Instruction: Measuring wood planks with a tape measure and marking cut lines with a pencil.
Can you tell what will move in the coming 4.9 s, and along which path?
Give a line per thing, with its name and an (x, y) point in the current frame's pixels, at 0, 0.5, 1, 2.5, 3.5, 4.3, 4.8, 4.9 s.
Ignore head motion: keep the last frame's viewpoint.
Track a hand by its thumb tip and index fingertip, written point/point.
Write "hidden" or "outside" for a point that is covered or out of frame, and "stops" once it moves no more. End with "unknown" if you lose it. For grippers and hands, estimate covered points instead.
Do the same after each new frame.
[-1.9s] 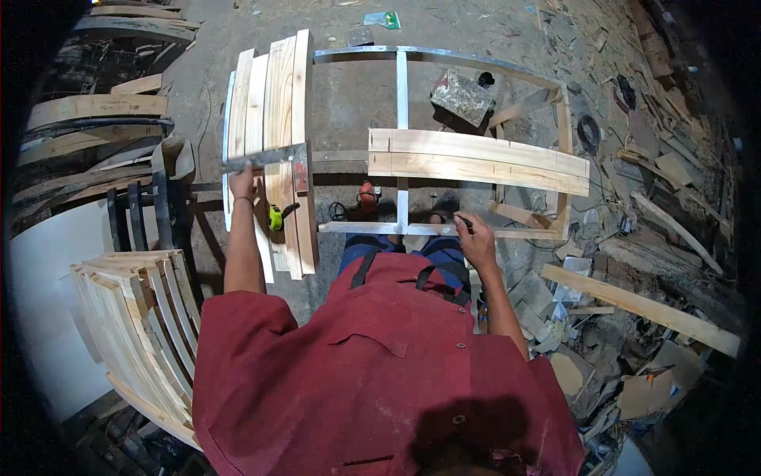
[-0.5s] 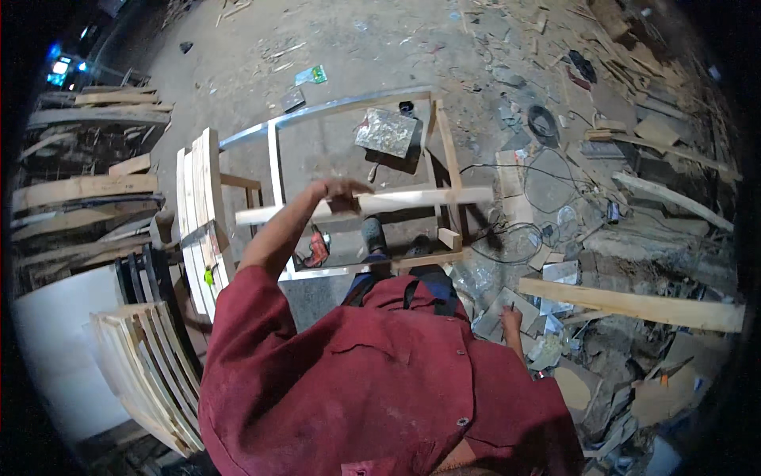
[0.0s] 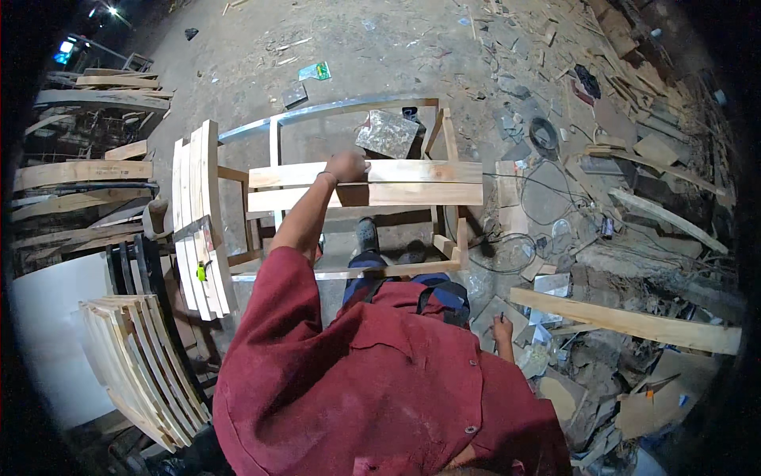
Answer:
metal try square with red handle: (196, 236) (196, 236) (196, 236) (181, 229) (180, 227) (572, 264) (570, 238) (566, 233)
dark pencil: (502, 317) (493, 318) (491, 308) (428, 300) hidden hidden (531, 263) (528, 260)
pale wooden plank: (366, 171) (374, 176) (371, 187) stops
left hand: (368, 166)/(366, 158) (366, 205)/(376, 165) (369, 207)/(365, 178) (213, 207)/(194, 211) (237, 221)/(234, 209) (476, 282)/(482, 264) (431, 215)/(429, 173) (427, 214)/(422, 178)
right hand: (495, 313)/(493, 316) (485, 315)/(482, 321) (484, 305)/(481, 311) (423, 297)/(423, 303) (375, 234)/(372, 232) (522, 259)/(518, 257) stops

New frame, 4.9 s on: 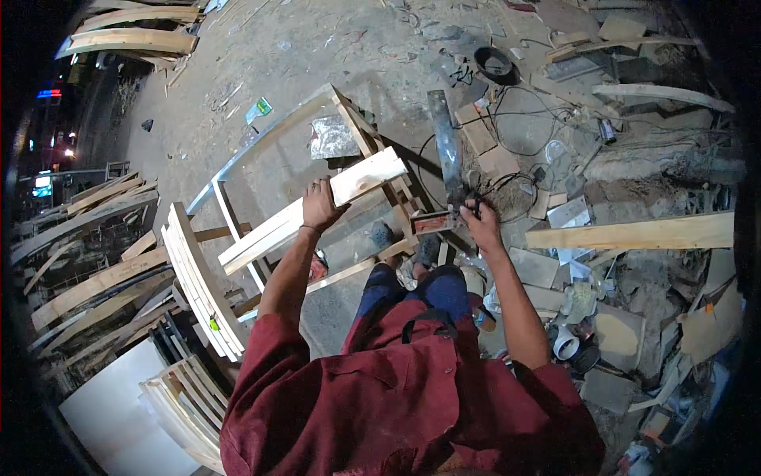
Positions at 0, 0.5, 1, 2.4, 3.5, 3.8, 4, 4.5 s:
metal try square with red handle: (449, 168) (404, 140) (395, 138) (415, 154) (337, 168) (331, 169) (337, 167) (337, 171)
dark pencil: (476, 208) (426, 170) (427, 169) (450, 185) (384, 210) (376, 209) stops
left hand: (348, 207)/(327, 177) (347, 204)/(327, 177) (348, 203)/(331, 175) (351, 203)/(329, 175) (350, 198)/(347, 172) stops
right hand: (462, 209)/(463, 206) (418, 169)/(424, 169) (416, 169)/(420, 165) (431, 185)/(435, 182) (373, 206)/(374, 214) (363, 204)/(371, 211) (364, 201)/(370, 209) (362, 202)/(366, 215)

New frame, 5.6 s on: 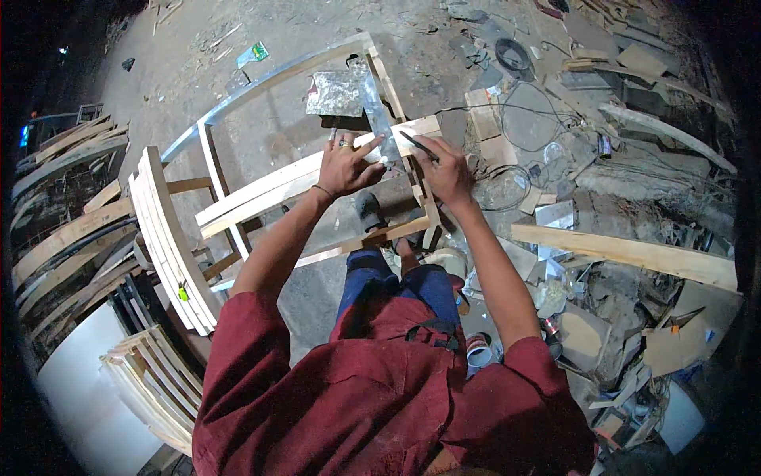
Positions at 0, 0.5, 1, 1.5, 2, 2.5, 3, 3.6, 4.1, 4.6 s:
metal try square with red handle: (379, 121) (378, 121) (380, 122) (385, 128) (363, 133) (357, 134) (360, 132) (356, 131) (350, 126) (349, 124)
dark pencil: (417, 144) (408, 141) (438, 184) (415, 175) (396, 180) (389, 181) (390, 181) (383, 181) (384, 150) (391, 178)
left hand: (380, 165)/(382, 137) (379, 166)/(382, 137) (379, 166)/(381, 137) (382, 166)/(382, 134) (363, 159)/(362, 140) (358, 161)/(356, 143) stops
right hand: (418, 149)/(421, 139) (406, 142)/(407, 131) (427, 179)/(428, 188) (400, 172)/(405, 170) (380, 176)/(386, 184) (374, 176)/(383, 183) (373, 177)/(383, 186) (373, 178)/(383, 186) (381, 152)/(383, 141) (388, 181)/(392, 176)

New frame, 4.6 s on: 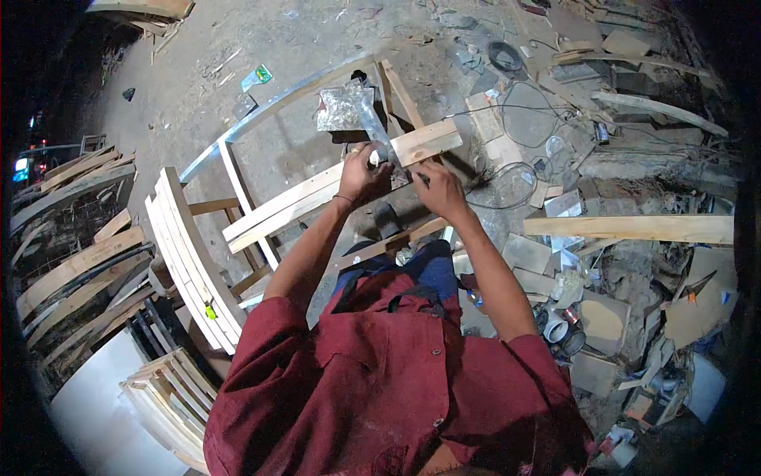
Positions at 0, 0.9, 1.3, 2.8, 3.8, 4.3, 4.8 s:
metal try square with red handle: (376, 131) (511, 182) (518, 296) (546, 254) (256, 222) (246, 221) (229, 209)
dark pencil: (420, 176) hidden hidden hidden (294, 257) (279, 254) (269, 247)
pale wooden plank: (337, 175) (335, 167) (341, 161) (319, 183) (287, 199) stops
pale wooden plank: (342, 190) (340, 182) (345, 179) (326, 197) (293, 211) stops
left hand: (389, 163)/(381, 145) (346, 172)/(336, 154) (330, 180)/(329, 171) (376, 297)/(361, 295) (244, 248)/(228, 223) (239, 241)/(229, 219) (236, 230)/(229, 213)
right hand: (418, 179)/(420, 175) (514, 217)/(510, 218) (522, 305)/(526, 312) (541, 268)/(537, 267) (278, 255)/(282, 251) (265, 254)/(267, 250) (256, 249)/(261, 247)

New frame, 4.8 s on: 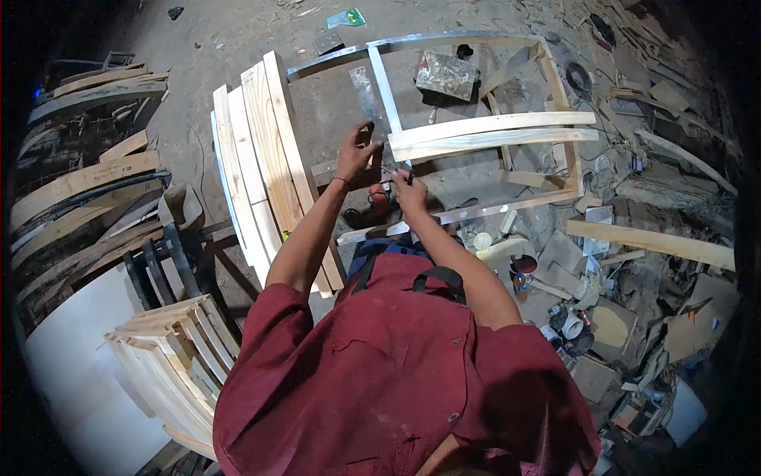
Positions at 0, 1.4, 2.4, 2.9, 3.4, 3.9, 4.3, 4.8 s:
dark pencil: (409, 176) (407, 176) (410, 184) (407, 180) (408, 179) (407, 178) (409, 186) (393, 145)
right hand: (392, 174)/(393, 175) (391, 174)/(391, 177) (394, 177)/(393, 177) (391, 176)/(390, 177) (394, 173)/(392, 174) (393, 174)/(390, 176) (402, 183)/(405, 179) (402, 166)/(398, 147)

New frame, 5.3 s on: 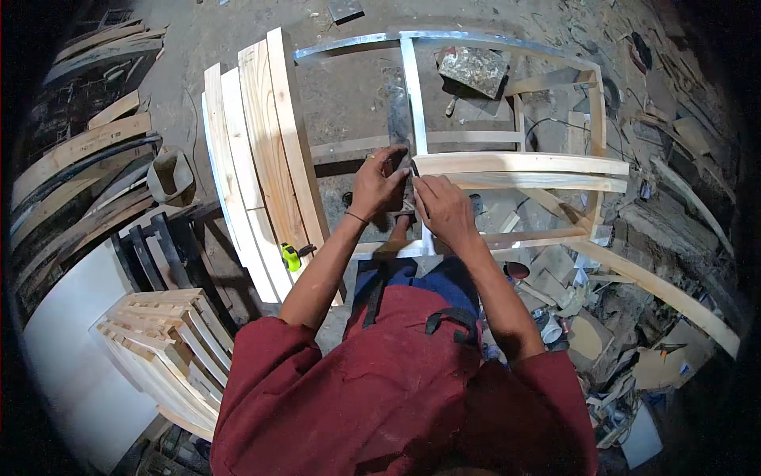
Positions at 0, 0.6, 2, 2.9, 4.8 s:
metal try square with red handle: (398, 125) (374, 127) (252, 206) stops
dark pencil: (416, 171) (462, 250) (504, 270) (516, 271) hidden
pale wooden plank: (521, 162) (521, 162) (522, 156) (509, 159) (516, 238)
pale wooden plank: (521, 181) (521, 181) (521, 181) (521, 181) (516, 233)
left hand: (406, 173)/(402, 149) (386, 164)/(380, 154) (392, 160)/(398, 162) (362, 164)/(365, 156) (424, 247)/(432, 255)
right hand: (419, 197)/(417, 181) (454, 249)/(454, 243) (505, 273)/(506, 264) (514, 271)/(515, 263) unknown

